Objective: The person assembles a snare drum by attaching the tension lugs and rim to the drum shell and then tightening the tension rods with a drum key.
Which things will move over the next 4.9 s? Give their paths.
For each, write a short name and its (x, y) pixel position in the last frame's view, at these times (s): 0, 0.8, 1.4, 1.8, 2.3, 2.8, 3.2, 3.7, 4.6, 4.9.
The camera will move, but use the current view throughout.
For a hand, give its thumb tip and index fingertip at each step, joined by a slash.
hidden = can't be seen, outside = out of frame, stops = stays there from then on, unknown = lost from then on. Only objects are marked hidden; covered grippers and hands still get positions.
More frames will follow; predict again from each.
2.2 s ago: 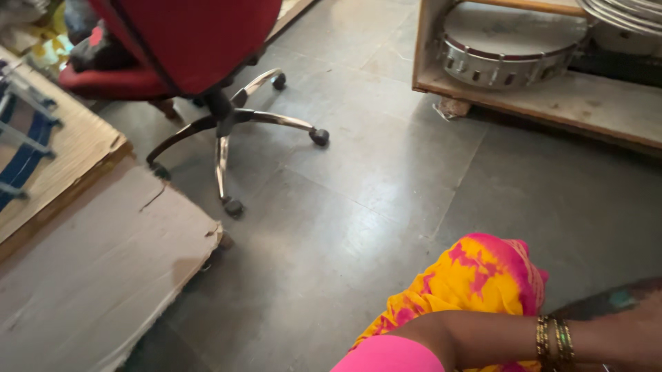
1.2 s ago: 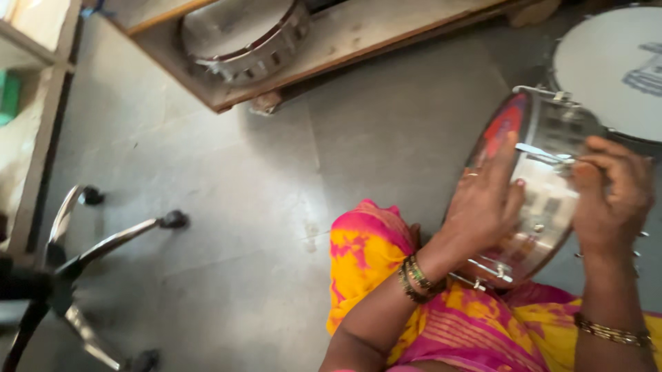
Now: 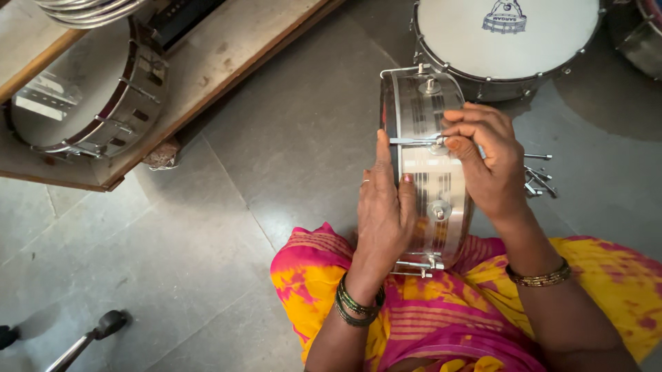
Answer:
steel snare drum with colorful printed head: (426, 170) (430, 166) (437, 162) (432, 172) (435, 179) (436, 171) (430, 172) (422, 174) (411, 172) (416, 169)
hooked metal tension rod: hidden hidden hidden hidden (521, 134) (514, 169) (477, 187) (460, 193) (472, 159) (460, 165)
left hand: (408, 177)/(376, 132) (409, 170)/(378, 127) (413, 166)/(387, 123) (410, 166)/(384, 122) (409, 162)/(383, 119) (410, 154)/(381, 111) (407, 151)/(375, 111) (409, 151)/(375, 110) (406, 147)/(370, 111) (405, 142)/(374, 109)
right hand: (444, 141)/(448, 133) (502, 127)/(501, 115) (527, 178)/(536, 173) (514, 177)/(521, 173) (520, 134)/(530, 113) (531, 169)/(537, 156) (479, 194)/(486, 177) (457, 199)/(463, 182) (491, 143)/(494, 135) (472, 160)/(481, 150)

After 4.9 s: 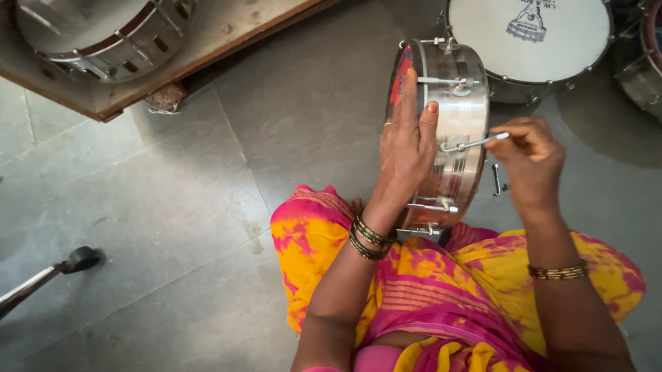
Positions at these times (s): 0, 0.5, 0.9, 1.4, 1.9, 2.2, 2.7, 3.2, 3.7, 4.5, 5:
steel snare drum with colorful printed head: (439, 136) (442, 130) (441, 127) (442, 132) (446, 131) stops
hooked metal tension rod: (476, 143) (464, 138) (465, 135) (454, 140) (449, 137) (453, 132) (451, 133) (454, 139) (454, 130) (459, 135) (460, 138)
left hand: (433, 108)/(407, 70) (450, 152)/(415, 102) (444, 147)/(416, 102) (445, 148)/(416, 103) (446, 150)/(406, 99) (443, 149)/(411, 107) (440, 150)/(416, 112) (442, 149)/(417, 111) (443, 146)/(417, 109) (449, 150)/(425, 115) (446, 148)/(444, 125)
right hand: (489, 138)/(499, 130) (474, 138)/(487, 130) (484, 129)/(490, 122) (474, 140)/(483, 131) (474, 136)/(481, 130) (476, 138)/(498, 135) (471, 139)/(486, 138) (474, 139)/(488, 132) (479, 138)/(488, 131) (480, 146)/(494, 136) (480, 147)/(490, 135)

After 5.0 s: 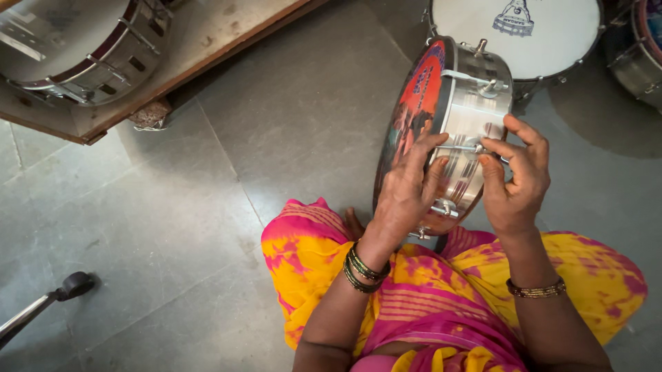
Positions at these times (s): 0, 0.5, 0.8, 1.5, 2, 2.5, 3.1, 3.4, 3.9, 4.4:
hooked metal tension rod: (458, 148) (457, 150) (459, 147) (448, 147) (451, 141) (448, 143) (441, 141) (439, 142) (441, 146) (444, 149)
left hand: (444, 159)/(442, 136) (442, 158)/(440, 148) (441, 156)/(439, 145) (437, 154)/(416, 123) (441, 156)/(419, 122) (432, 156)/(412, 119) (426, 155)/(406, 118) stops
right hand: (477, 155)/(487, 143) (484, 152)/(484, 135) (492, 165)/(491, 132) (474, 147)/(478, 137) (476, 156)/(486, 151) (477, 151)/(483, 142) (500, 163)/(476, 145) (495, 160)/(472, 140) (504, 159)/(483, 146) (486, 159)/(483, 144)

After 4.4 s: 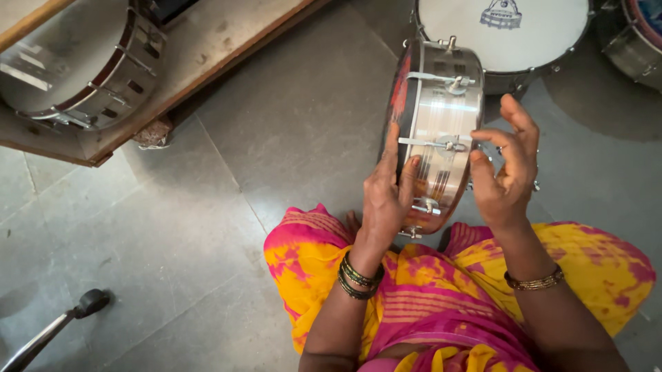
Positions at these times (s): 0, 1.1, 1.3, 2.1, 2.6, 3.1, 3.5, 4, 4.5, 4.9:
steel snare drum with colorful printed head: (434, 137) (432, 136) (433, 134) (433, 133) (431, 132) (432, 135) (431, 137) (427, 134) (431, 148) (437, 160)
hooked metal tension rod: (432, 145) (432, 145) (430, 142) (431, 140) (428, 140) (428, 141) (427, 142) (420, 136) (427, 167) (439, 211)
left hand: (414, 156)/(392, 121) (415, 158)/(393, 122) (414, 157)/(392, 122) (415, 153)/(393, 117) (413, 155)/(391, 120) (414, 156)/(391, 121) (413, 157)/(390, 121) (408, 154)/(385, 120) (411, 125)/(379, 89) (416, 160)/(389, 121)
right hand: (474, 152)/(470, 137) (461, 151)/(468, 138) (462, 148)/(463, 139) (453, 149)/(463, 136) (455, 144)/(460, 138) (453, 143)/(457, 138) (446, 149)/(454, 139) (445, 136)/(451, 132) (448, 170)/(448, 164) (454, 149)/(465, 136)

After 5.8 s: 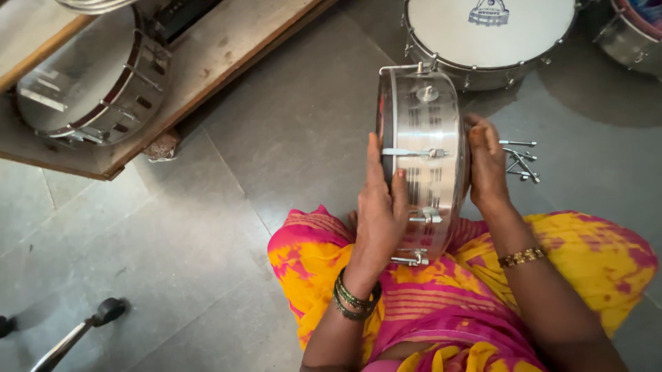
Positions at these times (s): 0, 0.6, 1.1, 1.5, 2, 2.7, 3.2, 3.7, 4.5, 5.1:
steel snare drum with colorful printed head: (421, 163) (412, 164) (402, 165) (424, 147) (424, 141) (424, 158) (414, 162) (413, 163) (410, 166) (418, 158)
hooked metal tension rod: (424, 219) (404, 221) (392, 242) (415, 218) (418, 213) (413, 221) (409, 225) (412, 227) (407, 229) (413, 228)
hooked metal tension rod: hidden hidden hidden hidden hidden (518, 152) (453, 108) (422, 111) (445, 100) (427, 118)
left hand: (398, 173)/(367, 137) (386, 175)/(362, 144) (370, 187)/(362, 169) (385, 157)/(372, 135) (387, 148)/(374, 128) (390, 153)/(375, 131) (385, 160)/(371, 136) (389, 160)/(374, 135) (391, 162)/(375, 134) (398, 162)/(382, 134)
right hand: (480, 131)/(465, 122) (424, 162)/(407, 166) (433, 156)/(420, 158) (463, 138)/(458, 138) (544, 168)/(545, 165) (533, 139)/(535, 143) (479, 106)/(473, 93) (457, 105)/(451, 96) (464, 77)/(459, 70) (450, 110)/(455, 108)

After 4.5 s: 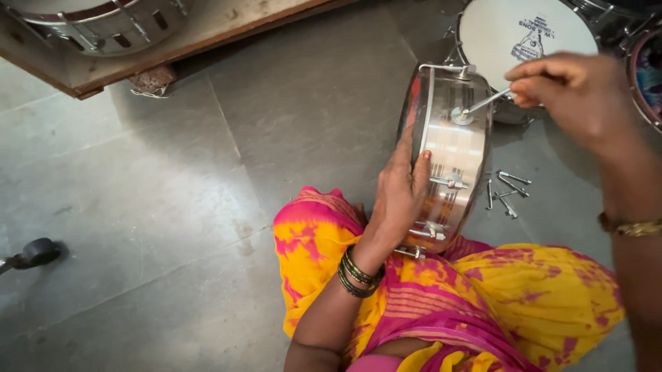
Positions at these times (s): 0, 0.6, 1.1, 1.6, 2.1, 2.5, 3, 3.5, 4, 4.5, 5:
steel snare drum with colorful printed head: (443, 160) (453, 154) (464, 153) (468, 157) (470, 152) (476, 152) (481, 158) (479, 161) (478, 164) (477, 162) (472, 154)
hooked metal tension rod: (427, 225) (434, 225) (440, 224) (431, 229) (438, 230) (442, 231) (444, 231) (442, 236) (436, 235) stops
hooked metal tension rod: (489, 100) (461, 116) (471, 119) (475, 128) (480, 133) (480, 135) (489, 135) (486, 136) (478, 134) (481, 134) (475, 134)
left hand: (424, 152)/(412, 121) (433, 154)/(420, 122) (440, 156)/(425, 116) (451, 125)/(432, 99) (449, 132)/(436, 104) (452, 134)/(440, 106) (463, 134)/(466, 117) (451, 129)/(442, 122) (442, 123)/(437, 117) (470, 142)/(446, 113) (460, 138)/(441, 105)
right hand: (518, 80)/(512, 72) (487, 113)/(492, 112) (505, 123)/(504, 116) (504, 133)/(506, 122) (502, 140)/(517, 129) (500, 146)/(513, 136) (513, 142)/(511, 137) (514, 145)/(518, 134) (510, 151)/(509, 138) (508, 154)/(523, 137) (511, 136)/(530, 120)

